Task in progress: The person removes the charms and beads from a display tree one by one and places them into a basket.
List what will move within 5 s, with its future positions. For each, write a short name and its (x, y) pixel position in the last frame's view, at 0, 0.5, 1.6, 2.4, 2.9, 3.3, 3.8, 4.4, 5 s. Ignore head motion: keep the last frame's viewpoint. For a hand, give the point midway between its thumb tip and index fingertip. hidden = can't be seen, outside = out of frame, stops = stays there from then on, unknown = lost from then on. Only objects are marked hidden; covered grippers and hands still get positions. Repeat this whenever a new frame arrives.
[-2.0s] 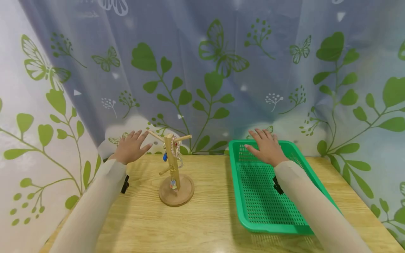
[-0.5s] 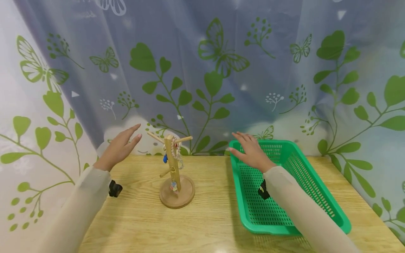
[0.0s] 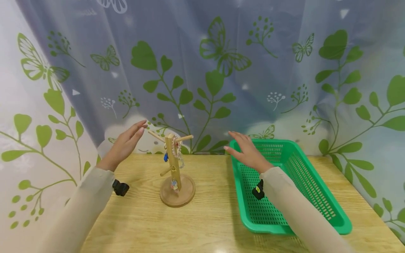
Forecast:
left hand: (149, 124) (155, 124) (163, 131) (164, 133) stops
right hand: (225, 139) (218, 141) (197, 142) (183, 147) (177, 150) (175, 150) (174, 150) (180, 146) (184, 142)

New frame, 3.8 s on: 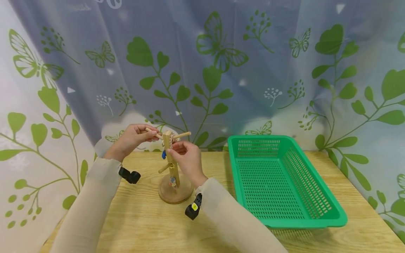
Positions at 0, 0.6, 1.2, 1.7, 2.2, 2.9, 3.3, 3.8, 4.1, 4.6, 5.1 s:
pale bead bracelet with pink charm: (173, 142) (175, 142) (180, 143) (189, 139) (198, 135) (221, 136) (230, 140) (240, 143) (248, 142) (256, 144) (257, 150)
right hand: (171, 147) (177, 143) (181, 139) (189, 133) (199, 128) (220, 129) (229, 133) (240, 136) (247, 135) (256, 136) (257, 142)

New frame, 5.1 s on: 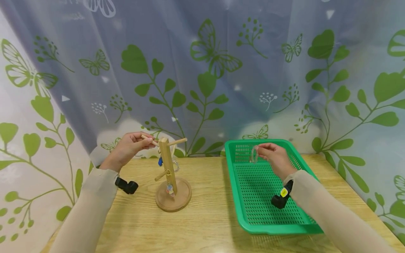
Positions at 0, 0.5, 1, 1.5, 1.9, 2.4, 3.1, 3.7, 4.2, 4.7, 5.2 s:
pale bead bracelet with pink charm: (254, 154) (256, 159) (255, 170) (251, 176) (248, 179) (248, 184) stops
right hand: (254, 146) (255, 151) (252, 159) (247, 167) (245, 169) (245, 167) (235, 157) (222, 154) (209, 161) (200, 167) (189, 180)

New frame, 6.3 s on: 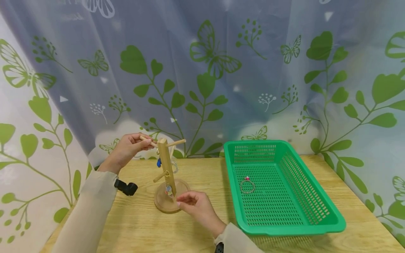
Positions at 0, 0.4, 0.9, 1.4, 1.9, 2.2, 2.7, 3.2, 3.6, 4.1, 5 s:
right hand: (178, 198) (176, 196) (174, 192) (174, 191) (172, 191) (171, 191) (172, 190) (173, 189) (173, 189) (173, 192) (167, 194)

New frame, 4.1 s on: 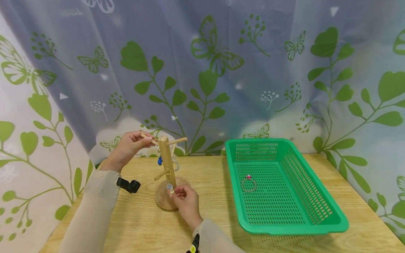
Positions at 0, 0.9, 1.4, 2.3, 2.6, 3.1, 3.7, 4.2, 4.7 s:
pastel charm keychain with gold ring: (170, 186) (164, 188) (161, 189) (158, 190) (156, 189) (154, 191) (169, 187) (190, 175) (206, 164)
right hand: (174, 190) (168, 192) (165, 193) (161, 195) (161, 194) (159, 193) (173, 190) (194, 180) (209, 168)

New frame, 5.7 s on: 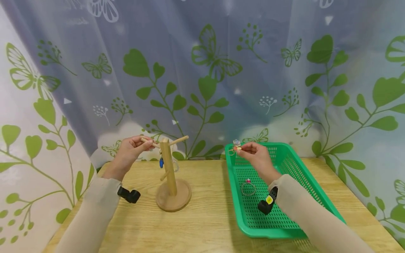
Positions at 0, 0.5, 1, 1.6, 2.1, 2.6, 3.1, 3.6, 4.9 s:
pastel charm keychain with gold ring: (236, 147) (246, 146) (250, 150) (249, 155) (246, 161) (244, 172) (245, 182) stops
wooden display tree: (170, 175) (170, 174) (169, 174) (169, 175) (169, 175) (169, 175) (168, 176) (164, 176) (162, 182)
left hand: (157, 141) (156, 140) (157, 143) (166, 142) (173, 143) (173, 146) (170, 146) (159, 145) (152, 155)
right hand: (236, 149) (245, 149) (248, 152) (249, 157) (247, 161) (247, 168) (247, 170) (245, 162) (223, 167)

